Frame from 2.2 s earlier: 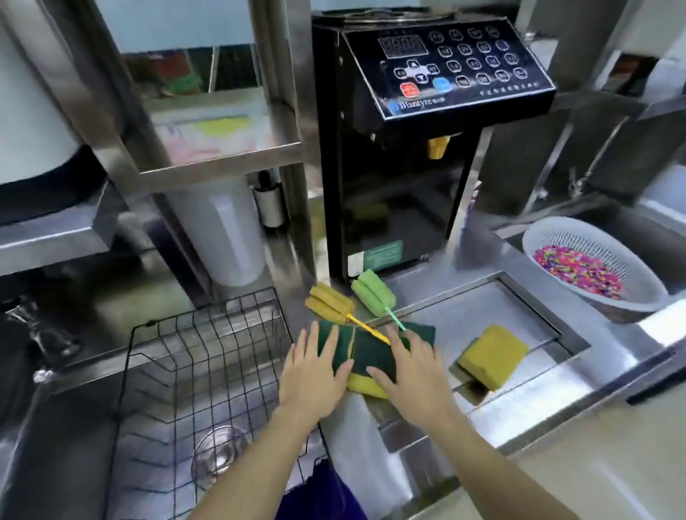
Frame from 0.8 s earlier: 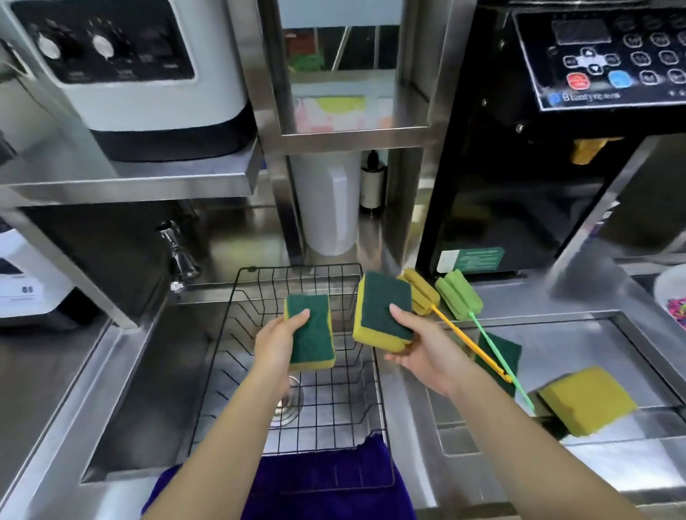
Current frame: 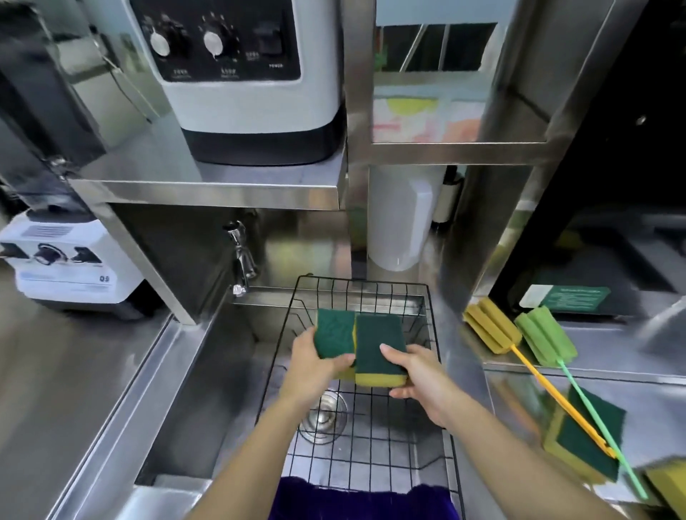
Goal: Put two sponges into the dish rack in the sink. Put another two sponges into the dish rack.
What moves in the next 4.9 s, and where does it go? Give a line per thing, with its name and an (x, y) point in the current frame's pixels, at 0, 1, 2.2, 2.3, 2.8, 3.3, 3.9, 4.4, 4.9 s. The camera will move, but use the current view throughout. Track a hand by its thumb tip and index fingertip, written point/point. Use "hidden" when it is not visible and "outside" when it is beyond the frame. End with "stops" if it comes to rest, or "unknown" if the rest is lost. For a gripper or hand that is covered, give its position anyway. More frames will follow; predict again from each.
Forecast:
dark green and yellow sponge: (379, 350) (364, 343) stops
green and yellow sponge: (585, 433) (585, 433) (585, 433) (585, 433) (597, 454) (599, 462) (549, 412) (505, 369) (387, 361)
green and yellow sponge: (671, 485) (671, 485) (671, 485) (671, 485) (671, 485) outside (678, 412) (542, 363) (436, 355)
left hand: (356, 358)/(340, 334) (319, 355)/(327, 324) (553, 412)/(534, 374) (567, 431)/(543, 397) (603, 455)/(601, 453) (604, 469)/(596, 462) (577, 420)/(529, 398) (516, 378)/(494, 369) (386, 360)/(367, 355)
right hand: (378, 345)/(380, 348) (368, 340)/(380, 346) (581, 396)/(619, 393) (583, 417)/(617, 416) (615, 438)/(610, 456) outside outside (584, 383)/(574, 359) (442, 366)/(446, 345)

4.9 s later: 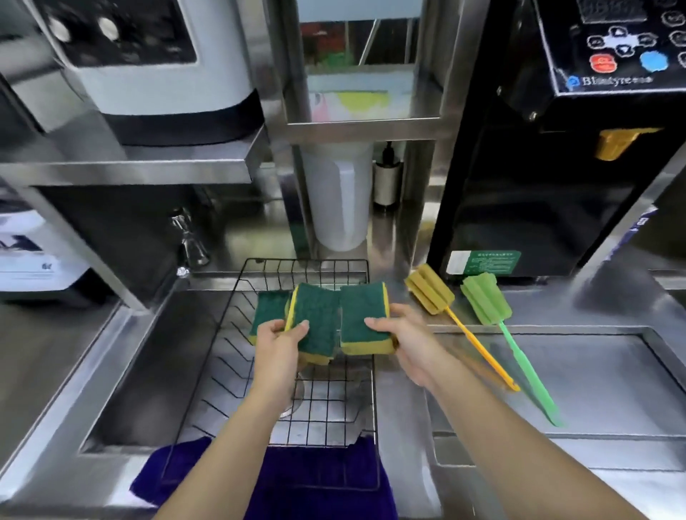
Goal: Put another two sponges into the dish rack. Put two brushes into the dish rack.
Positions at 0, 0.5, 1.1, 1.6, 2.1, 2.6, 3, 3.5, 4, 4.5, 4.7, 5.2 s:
green and yellow sponge: (313, 323) (263, 358) (265, 366) (263, 363) (258, 365) stops
green and yellow sponge: (366, 318) (310, 362) stops
yellow sponge brush: (450, 313) (450, 313) (450, 313) (450, 313) (450, 313) (450, 313) (450, 313) (428, 304) (323, 285) (289, 320) (294, 323) (325, 321)
green sponge brush: (505, 329) (505, 329) (505, 329) (505, 329) (505, 329) (505, 329) (505, 329) (485, 310) (408, 293) (337, 321) (336, 324) (337, 332)
left hand: (308, 319)/(294, 318) (242, 351)/(249, 355) (266, 378)/(260, 347) (269, 389)/(269, 345) (334, 327)/(322, 298) (467, 329)/(466, 336) (479, 336)/(489, 344) (430, 317)/(445, 331) (329, 299)/(348, 313) (290, 329)/(307, 338) (295, 333)/(311, 341) (331, 332)/(332, 334)
right hand: (362, 323)/(372, 308) (312, 366)/(320, 351) (317, 367)/(315, 359) (314, 361)/(313, 356) (336, 315)/(343, 303) (492, 343)/(542, 313) (492, 375)/(504, 361) (487, 342)/(487, 352) (396, 314)/(420, 343) (335, 332)/(337, 351) (338, 343)/(339, 354) (347, 317)/(352, 319)

